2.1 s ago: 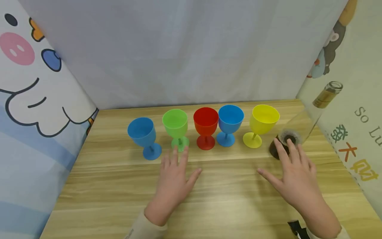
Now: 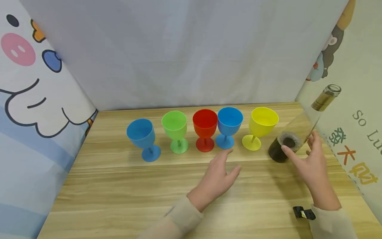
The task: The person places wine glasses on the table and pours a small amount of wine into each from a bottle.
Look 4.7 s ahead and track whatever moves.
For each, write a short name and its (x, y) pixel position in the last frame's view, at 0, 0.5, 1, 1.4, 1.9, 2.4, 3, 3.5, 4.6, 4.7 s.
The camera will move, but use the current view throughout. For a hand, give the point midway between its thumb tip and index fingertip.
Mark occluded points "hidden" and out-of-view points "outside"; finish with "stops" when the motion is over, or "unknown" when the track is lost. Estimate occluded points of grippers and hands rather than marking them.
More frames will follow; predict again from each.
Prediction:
yellow plastic wine glass: (261, 125) (261, 125) (261, 125) (261, 125) (261, 125) (263, 126) (263, 128) (261, 134) (237, 145) (234, 146)
left hand: (232, 154) (239, 149) (249, 142) (250, 136) (253, 128) (255, 125) (257, 126) (255, 133) (233, 145) (231, 146)
right hand: (291, 136) (285, 135) (284, 134) (284, 133) (284, 133) (283, 133) (282, 132) (281, 132) (276, 135) (277, 135)

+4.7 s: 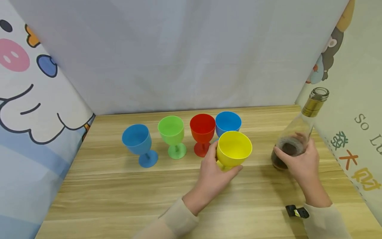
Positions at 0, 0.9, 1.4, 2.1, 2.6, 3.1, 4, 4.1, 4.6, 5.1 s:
yellow plastic wine glass: (232, 151) (220, 152) (218, 152) (217, 152) (217, 152) (217, 154) stops
clear glass wine bottle: (298, 133) (291, 137) (285, 141) (282, 147) (285, 150) (290, 150) (298, 147) (298, 147) (301, 146) (303, 144)
left hand: (229, 151) (216, 151) (213, 152) stops
right hand: (276, 139) (282, 145) (284, 145) (282, 148) (285, 152) (290, 149) (295, 148) (296, 147) (298, 146) (299, 145)

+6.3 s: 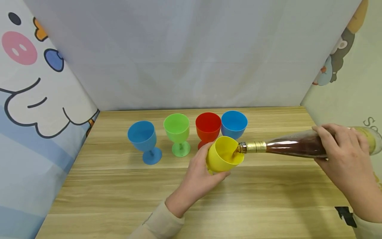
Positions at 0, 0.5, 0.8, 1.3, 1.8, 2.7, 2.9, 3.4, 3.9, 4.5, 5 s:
yellow plastic wine glass: (224, 155) (224, 156) (224, 156) (223, 156) (224, 156) (225, 155) (224, 153) (231, 153) (242, 151) (256, 147) (258, 144)
clear glass wine bottle: (312, 144) (313, 144) (314, 144) (314, 144) (313, 144) (309, 146) (306, 148) (305, 149) (309, 147) (312, 149) (311, 153)

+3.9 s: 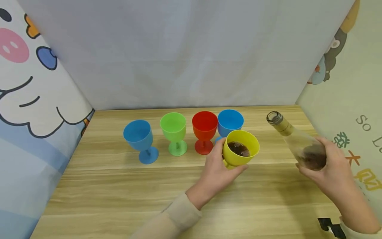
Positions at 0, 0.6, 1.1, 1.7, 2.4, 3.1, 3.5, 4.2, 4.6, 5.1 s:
yellow plastic wine glass: (239, 150) (252, 146) (254, 143) (262, 137) (268, 132) stops
clear glass wine bottle: (303, 145) (306, 148) (305, 151) (305, 152) (307, 153) (308, 153) (305, 153) (303, 156) stops
left hand: (235, 150) (246, 146) (248, 143) (256, 137) (261, 132) (256, 136) (248, 141) (234, 145) (227, 145) (225, 139)
right hand: (297, 151) (293, 152) (288, 154) (287, 154) (288, 155) (288, 156) (287, 156) (285, 157) stops

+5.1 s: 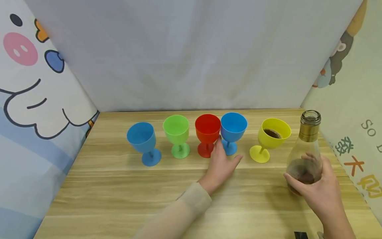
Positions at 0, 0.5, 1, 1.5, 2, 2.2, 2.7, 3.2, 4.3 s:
blue plastic wine glass: (232, 131) (234, 129) (234, 128) (236, 128) (238, 131) (239, 133) (237, 137) (236, 143) (227, 155)
clear glass wine bottle: (304, 159) (305, 159) (305, 159) (305, 159) (305, 159) (305, 159) (305, 158) (304, 156) (292, 158)
left hand: (227, 142) (228, 136) (228, 133) (229, 129) (232, 131) (233, 133) (231, 137) (231, 143) (223, 153)

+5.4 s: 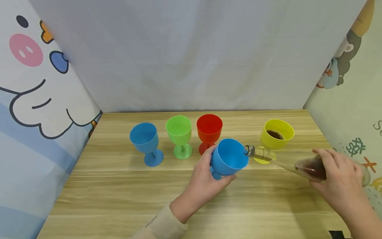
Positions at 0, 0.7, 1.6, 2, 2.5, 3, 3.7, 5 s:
clear glass wine bottle: (304, 164) (311, 162) (315, 159) (317, 159) (318, 158) stops
right hand: (304, 165) (309, 162) (313, 160) (314, 160) (315, 158) stops

